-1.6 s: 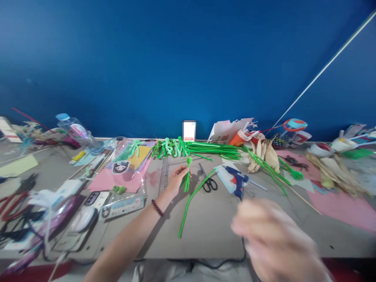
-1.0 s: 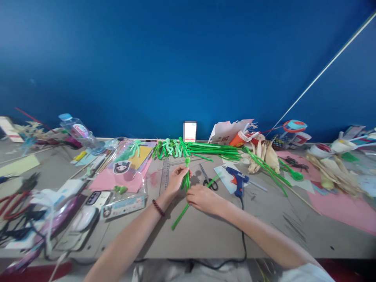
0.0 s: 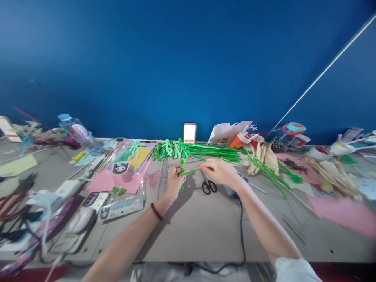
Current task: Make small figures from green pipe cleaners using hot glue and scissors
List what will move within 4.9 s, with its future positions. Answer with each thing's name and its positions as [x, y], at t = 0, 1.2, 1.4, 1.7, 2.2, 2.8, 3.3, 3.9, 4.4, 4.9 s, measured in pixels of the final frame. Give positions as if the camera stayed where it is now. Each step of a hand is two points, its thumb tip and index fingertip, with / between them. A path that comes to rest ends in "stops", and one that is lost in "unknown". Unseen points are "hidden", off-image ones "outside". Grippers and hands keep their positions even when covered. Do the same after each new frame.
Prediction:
small green pipe cleaner figure: [182, 172] [186, 172] [188, 173] stops
long green pipe cleaner: [210, 167] [218, 171] [218, 172] [217, 171] [217, 175] stops
left hand: [189, 172]/[183, 169] [188, 168]/[188, 171] [190, 170]/[190, 172] [191, 171]/[192, 172] [191, 171]/[192, 172] stops
right hand: [201, 167]/[199, 171] [200, 165]/[197, 166] [197, 169]/[193, 169] [197, 169]/[194, 170] [197, 169]/[193, 172] [196, 170]/[191, 171] [195, 169]/[192, 173] [194, 171]/[191, 174] [195, 170]/[192, 172] [194, 169]/[192, 171]

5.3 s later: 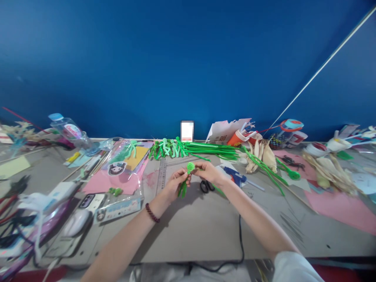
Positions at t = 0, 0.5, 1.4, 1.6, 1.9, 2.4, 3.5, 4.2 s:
small green pipe cleaner figure: [187, 177] [189, 176] [183, 168] [183, 170] [184, 170] [184, 169] [186, 172] [184, 172]
long green pipe cleaner: [211, 183] [211, 187] [214, 193] [214, 192] [214, 191] [214, 187] [215, 186] [216, 182]
left hand: [189, 175]/[188, 177] [190, 173]/[191, 174] [184, 170]/[185, 168] [185, 171]/[187, 168] [188, 172]/[188, 170] [186, 170]/[186, 167] stops

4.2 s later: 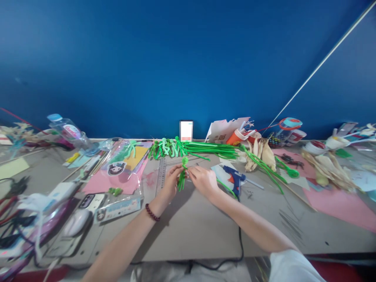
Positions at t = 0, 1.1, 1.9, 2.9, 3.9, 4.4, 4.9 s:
long green pipe cleaner: [216, 181] [216, 177] [217, 165] [215, 166] [208, 162] [211, 166] [212, 160]
right hand: [190, 171]/[188, 172] [191, 168]/[190, 170] [193, 168]/[190, 167] [192, 167]/[190, 168] [187, 172]/[188, 174] [191, 168]/[191, 169] [195, 164]/[195, 166]

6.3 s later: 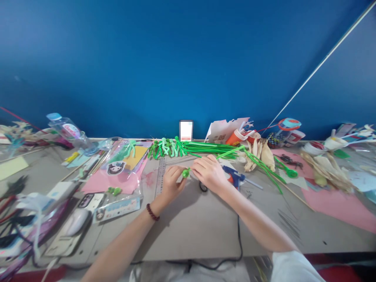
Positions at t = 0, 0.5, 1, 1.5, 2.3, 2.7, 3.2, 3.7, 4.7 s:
long green pipe cleaner: [215, 158] [212, 164] stops
left hand: [185, 176]/[189, 172] [185, 168]/[184, 168] [183, 167]/[183, 170] [187, 170]/[186, 172] [188, 169]/[188, 171] [190, 172]/[190, 172] [186, 168]/[185, 172] [188, 170]/[186, 172] [185, 167]/[184, 168]

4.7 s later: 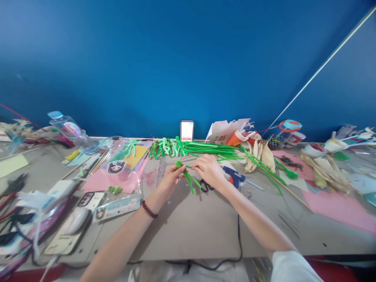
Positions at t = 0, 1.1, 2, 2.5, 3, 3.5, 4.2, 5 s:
left hand: [186, 167]/[185, 168] [187, 169]/[185, 171] [192, 173]/[190, 174] [187, 169]/[185, 170] [185, 167]/[188, 168] [191, 171]/[190, 174] [188, 170]/[187, 172] [186, 169]/[185, 170]
right hand: [193, 166]/[194, 169] [193, 166]/[193, 168] [196, 164]/[198, 166] [195, 169]/[196, 171] [197, 164]/[198, 167] [197, 167]/[196, 169] [193, 172]/[197, 176] [192, 171]/[196, 175]

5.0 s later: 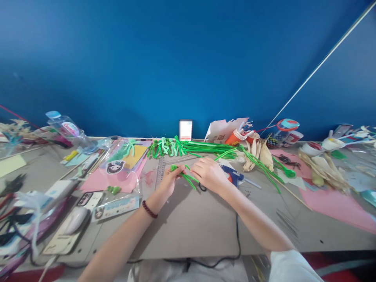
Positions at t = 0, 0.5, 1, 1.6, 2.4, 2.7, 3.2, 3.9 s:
small green pipe cleaner figure: [183, 175] [188, 182] [182, 174] [188, 175] [189, 177] [187, 172] [184, 170] [184, 170]
long green pipe cleaner: [207, 164] [210, 161] [208, 166] [206, 157] [199, 149] [191, 145] stops
black-handled scissors: [203, 186] [203, 186] [203, 186] [203, 186] [203, 186] [203, 186] [202, 181] [210, 173]
left hand: [185, 168]/[184, 170] [192, 176]/[191, 178] [184, 168]/[182, 169] [182, 165]/[189, 166] [187, 169]/[187, 170] [183, 166]/[181, 165] [179, 164]/[177, 164] [180, 164]/[179, 162]
right hand: [190, 170]/[195, 174] [196, 164]/[199, 168] [193, 167]/[197, 171] [200, 159]/[198, 162] [198, 159]/[192, 156] [206, 161]/[204, 163] [206, 185]/[209, 186] [211, 178]/[214, 176]

